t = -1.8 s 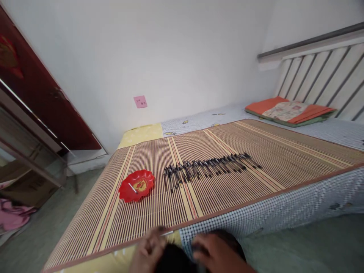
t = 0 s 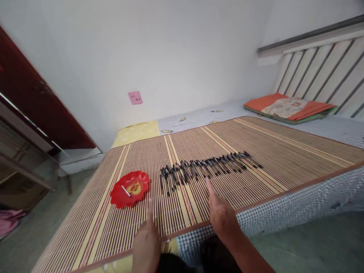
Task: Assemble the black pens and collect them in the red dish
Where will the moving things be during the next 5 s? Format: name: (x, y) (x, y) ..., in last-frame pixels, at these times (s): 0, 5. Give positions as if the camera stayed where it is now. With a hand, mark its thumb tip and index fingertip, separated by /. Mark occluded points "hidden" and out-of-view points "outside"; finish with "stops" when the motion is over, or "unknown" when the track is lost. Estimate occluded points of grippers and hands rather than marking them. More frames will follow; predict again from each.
left hand: (149, 228)/(149, 203) (76, 238)/(118, 243)
right hand: (212, 200)/(206, 181) (290, 213)/(241, 230)

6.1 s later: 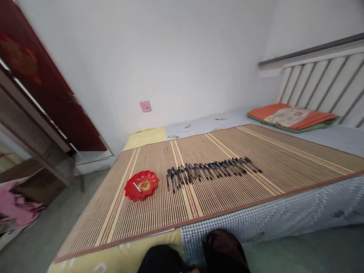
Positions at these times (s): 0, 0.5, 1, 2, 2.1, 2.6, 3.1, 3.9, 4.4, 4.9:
red scalloped dish: (141, 185) (141, 185) (146, 181) (143, 176) stops
black pen: (168, 182) (168, 182) (168, 182) (164, 182) (164, 182) (161, 179) (167, 174) (173, 178) (173, 179) (170, 186)
right hand: (184, 250)/(187, 262) (178, 251)/(174, 248) unknown

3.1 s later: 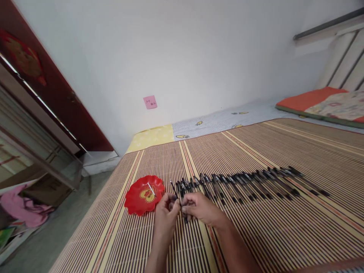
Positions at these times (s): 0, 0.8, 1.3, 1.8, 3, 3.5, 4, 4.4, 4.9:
black pen: (176, 197) (185, 204) (187, 207) (181, 209) (174, 206) (178, 206) (178, 206) (180, 205) (181, 205)
pen refill with tip: hidden hidden hidden (200, 192) (200, 181) (200, 184) (200, 184) (206, 184) (207, 183)
left hand: (180, 200)/(176, 201) (187, 203)/(187, 211) (193, 207)/(191, 212) (185, 209)/(183, 209) (176, 213)/(178, 210) (177, 214)/(181, 210) stops
right hand: (180, 211)/(184, 210) (187, 197)/(184, 198) (187, 198)/(189, 200) (208, 179)/(211, 182) (218, 170)/(220, 173) (215, 172)/(216, 172) (217, 172)/(217, 172) (221, 171)/(222, 171) (223, 171)/(223, 170)

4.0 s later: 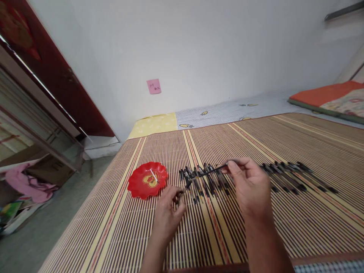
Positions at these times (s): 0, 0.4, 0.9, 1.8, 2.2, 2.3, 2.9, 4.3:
black pen: (182, 193) (184, 191) (185, 191) (184, 196) (197, 198) (199, 203) (207, 202) (209, 199)
left hand: (180, 199)/(186, 195) (181, 200)/(187, 195) (181, 200)/(188, 195) (183, 200)/(191, 196) (191, 203)/(199, 201) (193, 204)/(204, 207) (208, 208)/(211, 210) (213, 208)/(206, 211)
right hand: (229, 161)/(229, 161) (234, 160)/(234, 160) (236, 160)/(235, 159) (221, 167)/(219, 165) (211, 174)/(210, 174) (213, 176)/(211, 176) (213, 173)/(213, 176) (211, 174)/(203, 175)

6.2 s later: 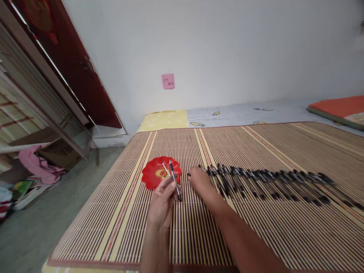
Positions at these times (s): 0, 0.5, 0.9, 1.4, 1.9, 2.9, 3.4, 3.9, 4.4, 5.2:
black pen: (175, 181) (184, 187) (204, 195) (206, 194) (207, 190) (168, 170) (170, 169) stops
black pen: hidden (207, 187) (207, 187) (207, 187) (207, 187) (207, 187) (207, 187) (204, 183) (199, 183) (197, 185)
black pen cap: (189, 175) (205, 175) (224, 168) (222, 170) (213, 177) (169, 158) (172, 159) (175, 160) stops
left hand: (178, 183)/(175, 176) (186, 187)/(185, 181) (205, 199)/(204, 193) (206, 202)/(207, 196) (206, 198)/(205, 192) (167, 170)/(168, 171) unknown
right hand: (191, 177)/(190, 175) (205, 178)/(202, 174) (227, 166)/(225, 166) (224, 168)/(220, 166) (212, 177)/(209, 175) (222, 171)/(218, 169) (225, 169)/(221, 169) (228, 168)/(223, 167) (227, 168)/(223, 168) (223, 170)/(220, 169)

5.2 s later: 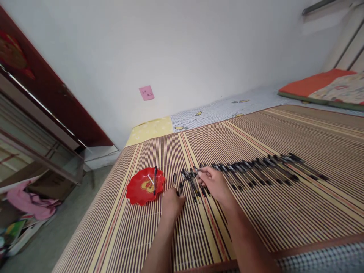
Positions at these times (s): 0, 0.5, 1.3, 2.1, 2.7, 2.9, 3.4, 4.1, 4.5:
black pen: (180, 191) (180, 196) (173, 203) (174, 202) (176, 206) (177, 206) (175, 203) (177, 204) (182, 203)
pen refill with tip: hidden hidden (198, 173) (202, 175) (210, 176) (208, 176) (201, 179) hidden hidden
left hand: (181, 197)/(181, 197) (185, 201)/(178, 206) (176, 203)/(182, 200) (178, 208)/(182, 202) (181, 209)/(186, 203) (181, 210)/(186, 204) (181, 209)/(184, 201) (183, 203)/(187, 207) (189, 203)/(187, 208)
right hand: (198, 173)/(197, 172) (186, 179)/(186, 182) (208, 161)/(209, 163) (217, 159)/(216, 157) (227, 157)/(224, 156) (225, 157)/(223, 156) (210, 165)/(206, 162) (185, 178)/(183, 180) (191, 174)/(184, 175)

